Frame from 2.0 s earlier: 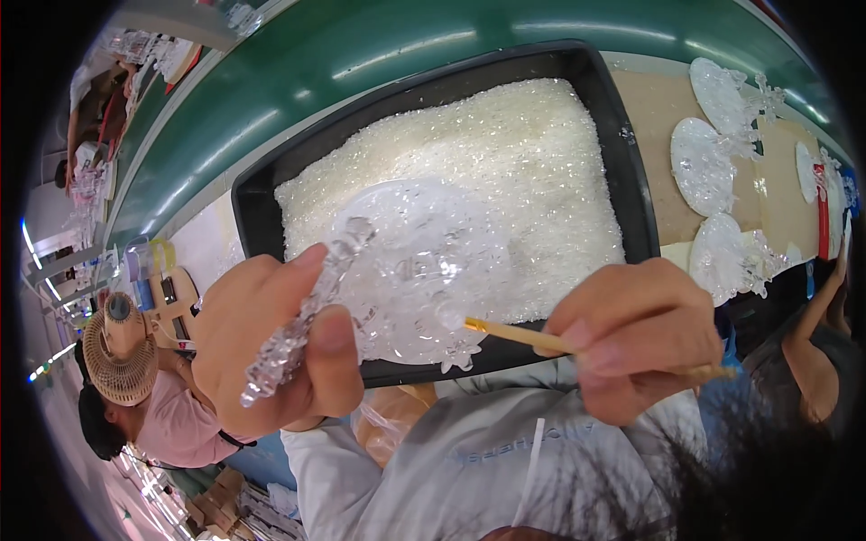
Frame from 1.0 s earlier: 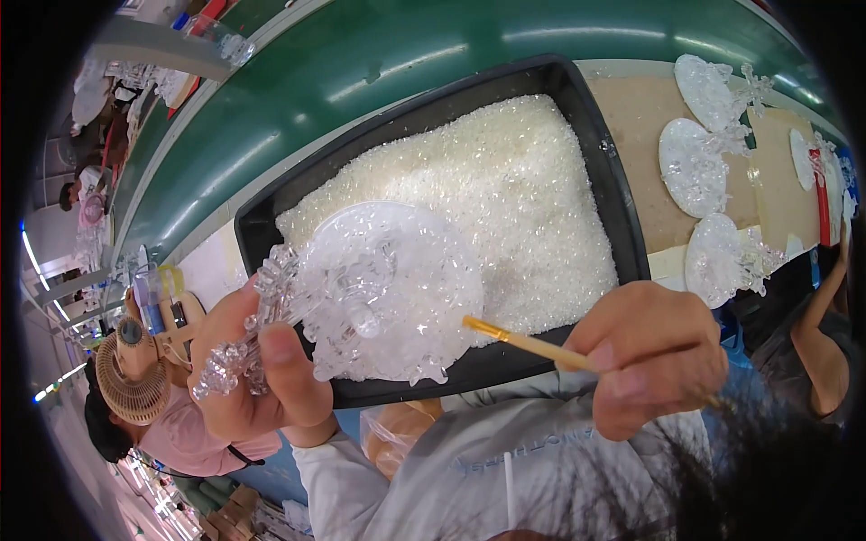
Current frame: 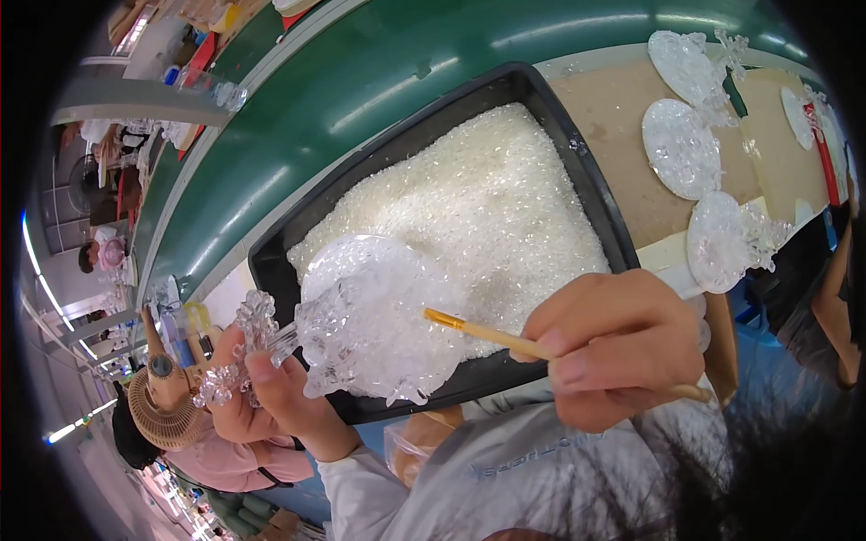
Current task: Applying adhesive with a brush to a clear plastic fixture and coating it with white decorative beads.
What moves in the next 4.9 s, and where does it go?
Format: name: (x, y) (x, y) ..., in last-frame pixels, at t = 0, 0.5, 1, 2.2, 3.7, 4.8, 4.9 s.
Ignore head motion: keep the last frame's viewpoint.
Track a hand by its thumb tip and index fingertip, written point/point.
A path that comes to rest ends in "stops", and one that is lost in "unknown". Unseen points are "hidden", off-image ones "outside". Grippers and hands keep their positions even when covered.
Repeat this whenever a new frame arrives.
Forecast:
thin wooden brush with gold ferrule: (548, 352) (539, 352) (551, 353) (548, 346) (488, 397) (460, 406) (460, 407)
clear plastic ornament with round base: (359, 322) (347, 329) (350, 334) (395, 306) (425, 244) stops
left hand: (251, 357)/(232, 331) (241, 374)/(214, 346) (241, 390)/(227, 346) (280, 321)/(265, 302) (250, 283)/(199, 265) (270, 297)/(190, 274) (272, 294)/(200, 270)
right hand: (551, 391)/(571, 369) (530, 384)/(542, 364) (539, 387)/(567, 365) (566, 367)/(583, 364) (506, 423)/(514, 438) (481, 418)/(471, 439) (476, 415)/(464, 438)

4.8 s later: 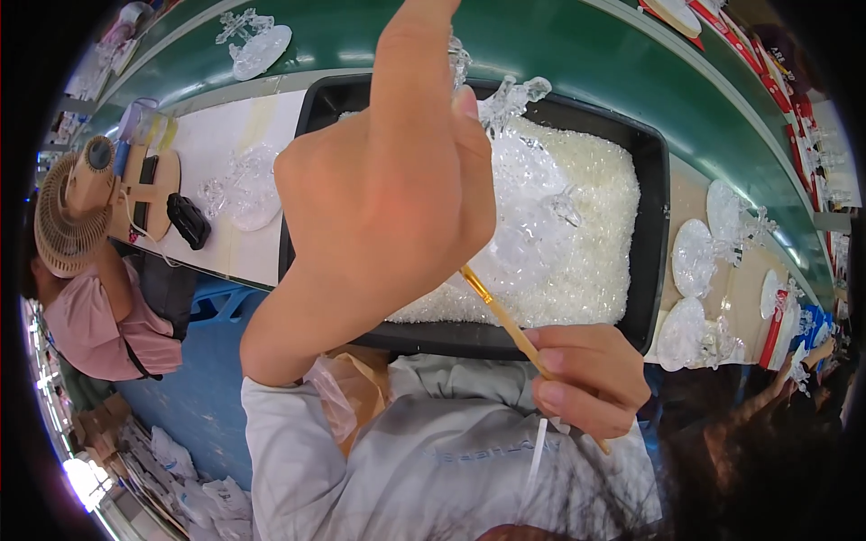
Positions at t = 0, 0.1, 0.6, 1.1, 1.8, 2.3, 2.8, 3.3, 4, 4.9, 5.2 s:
thin wooden brush with gold ferrule: (533, 354) (534, 356) (525, 357) (603, 333) (611, 352) (605, 308) (488, 275) (516, 299) (523, 327) (565, 355) (535, 324)
clear plastic ornament with round base: (520, 196) (519, 196) (491, 193) (748, 42) (825, 259) stops
clear plastic ornament with round base: (257, 47) (257, 47) (257, 47) (257, 47) (340, 34) (318, 30) (384, 212) (403, 202) (407, 220) (436, 227) (443, 206)
left hand: (459, 117)/(471, 0) (459, 116)/(462, 12) (455, 131)/(450, 54) outside (312, 19)/(302, 14) outside (373, 177)/(368, 167) (397, 193)/(406, 155) (370, 208)/(386, 180) (408, 268)/(414, 256) (417, 277)/(432, 255)
right hand: (536, 375)/(556, 388) (529, 372)/(549, 386) (516, 400)/(530, 405) (585, 334)/(613, 330) (595, 354)/(616, 352) (593, 316)/(607, 301) (499, 324)/(482, 291) (520, 337)/(510, 309) (531, 334)/(520, 309) (548, 340)/(543, 327) (530, 331)/(527, 321)

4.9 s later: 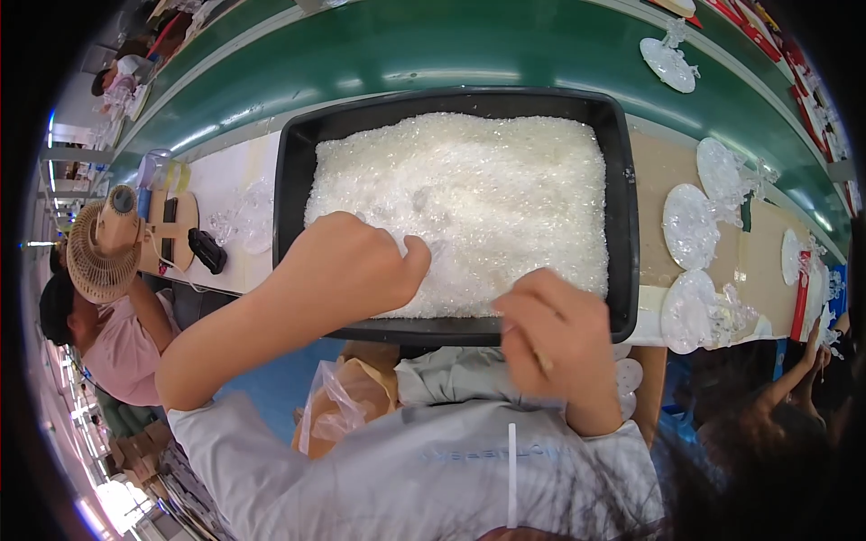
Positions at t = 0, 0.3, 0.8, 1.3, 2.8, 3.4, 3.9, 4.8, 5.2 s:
thin wooden brush with gold ferrule: (530, 338) (493, 308) (519, 327) (498, 324) (526, 175) (515, 208) (505, 234) (527, 215) (653, 150)
clear plastic ornament with round base: (422, 233) (429, 214) (424, 244) (435, 247) (416, 211) (410, 191) (430, 213) (450, 219) (422, 179)
left hand: (377, 269)/(378, 257) (384, 276)/(390, 254) (407, 278)/(360, 275) (425, 247)/(385, 259) (379, 243)/(362, 267) (362, 217)/(363, 233) (372, 208)/(391, 219) (386, 217)/(406, 221) (321, 208)/(349, 234)
right hand: (513, 324)/(502, 311) (492, 316)/(480, 305) (508, 329)/(499, 316) (498, 317)/(483, 303) (534, 179)/(488, 123) (519, 191)/(475, 123) (505, 218)/(481, 159) (547, 245)/(481, 157) (544, 252)/(459, 172)

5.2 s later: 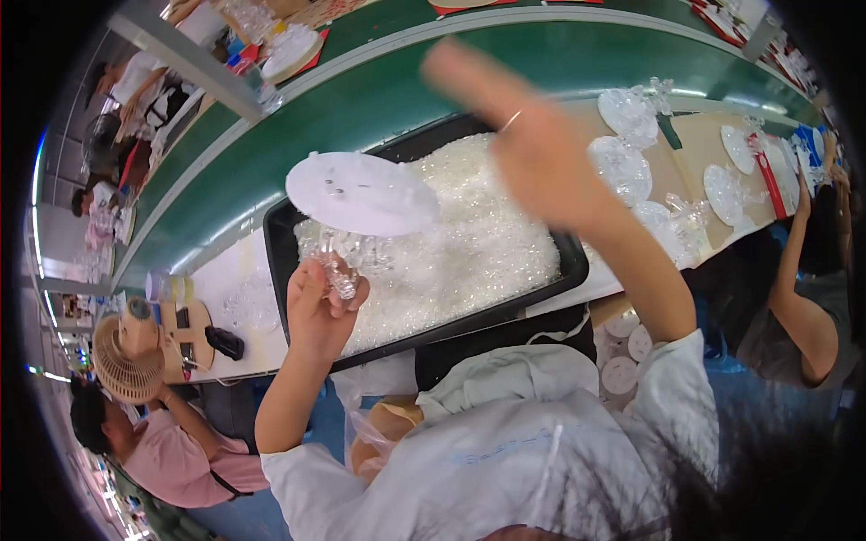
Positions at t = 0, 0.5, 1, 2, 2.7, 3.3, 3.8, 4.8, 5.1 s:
thin wooden brush with gold ferrule: (511, 122) hidden hidden hidden (529, 252) (557, 214) (526, 254) (496, 287) (492, 290)
clear plastic ornament with round base: (359, 206) (353, 209) (372, 228) (366, 238) (395, 185) (388, 250) (391, 235) (392, 227) (394, 225)
left hand: (307, 261)/(333, 275) (305, 244)/(327, 245) (307, 249)/(330, 264) (296, 258)/(323, 257) (334, 269)/(336, 247) (380, 236)/(364, 236) (363, 203)/(340, 225) (364, 210)/(344, 244) (363, 209)/(346, 245)
right hand: (473, 233)/(386, 198) (442, 237)/(376, 217) (450, 177)/(380, 148) (502, 172)/(449, 96) (518, 194)/(480, 156) (677, 224)/(623, 177) (531, 270)/(545, 250) (497, 302)/(501, 274) (484, 302)/(490, 279)

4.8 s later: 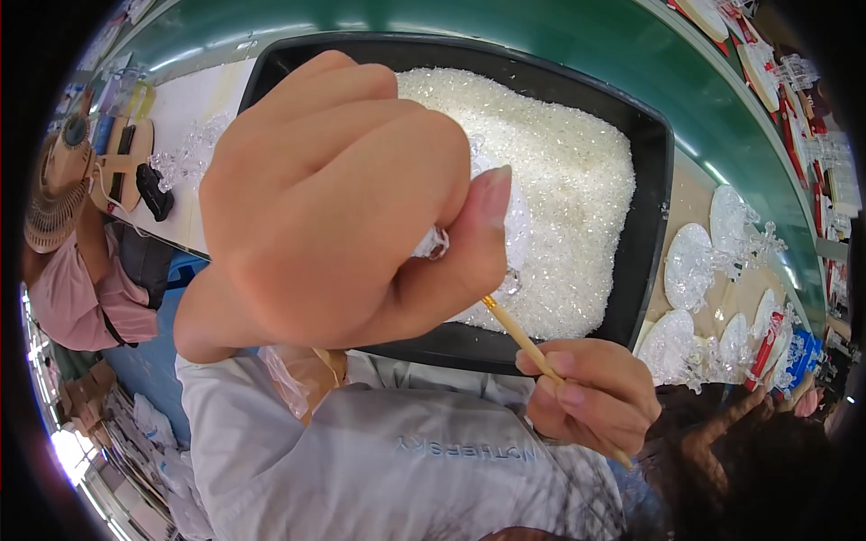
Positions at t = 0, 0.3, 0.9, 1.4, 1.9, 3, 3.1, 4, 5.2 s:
thin wooden brush with gold ferrule: (552, 376) (544, 376) (556, 383) (548, 368) (569, 377) (565, 376) (561, 376) (540, 381) (483, 375)
clear plastic ornament with round base: (503, 250) (511, 251) (500, 223) (463, 214) (489, 209) (441, 212) (441, 213) (427, 241) (439, 255)
left hand: (458, 160)/(383, 219) (458, 157)/(386, 222) (425, 168)/(354, 223) (385, 191)/(325, 232) (422, 239)/(322, 272) (373, 357)/(347, 368) (394, 364)/(301, 389) (392, 416)/(333, 394) (391, 432)/(335, 382)
right hand: (533, 380)/(578, 385) (517, 368)/(560, 377) (536, 387)/(568, 402) (532, 388)/(579, 389) (561, 370)/(603, 378) (531, 400)/(607, 411) (528, 393)/(595, 390) (507, 401)/(564, 401) (475, 402)/(492, 379)

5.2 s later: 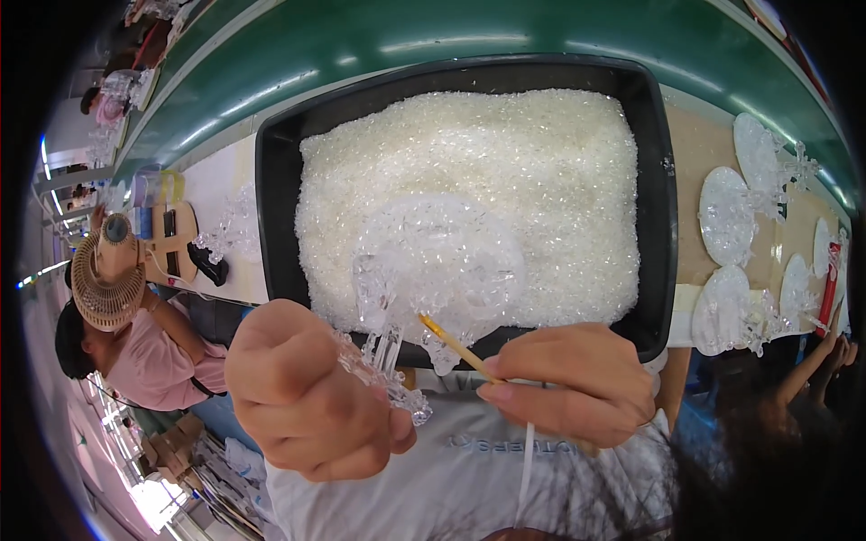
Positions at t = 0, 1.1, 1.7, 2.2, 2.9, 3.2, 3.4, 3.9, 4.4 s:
thin wooden brush with gold ferrule: (495, 377) (622, 353) (629, 382) (597, 385) (564, 373) (554, 368) (557, 371) (563, 369) (578, 378)
clear plastic ornament with round base: (430, 277) (436, 320) (479, 345) (469, 348) (462, 359) (465, 362) (468, 365) (469, 374) (475, 361)
left hand: (407, 433)/(359, 395) (350, 348)/(312, 346) (406, 264)/(416, 256) (437, 293)/(448, 276) (420, 277)/(453, 264) (428, 271)/(454, 258) (433, 270)/(452, 251) (451, 271)/(474, 241) (443, 284)/(461, 264)
right hand: (497, 402)/(497, 381) (639, 367)/(669, 350) (633, 380)/(659, 372) (597, 385)/(607, 386) (565, 379)/(581, 381) (551, 364)/(564, 362) (554, 370)/(568, 364) (548, 351)/(566, 346) (574, 375)/(590, 374)

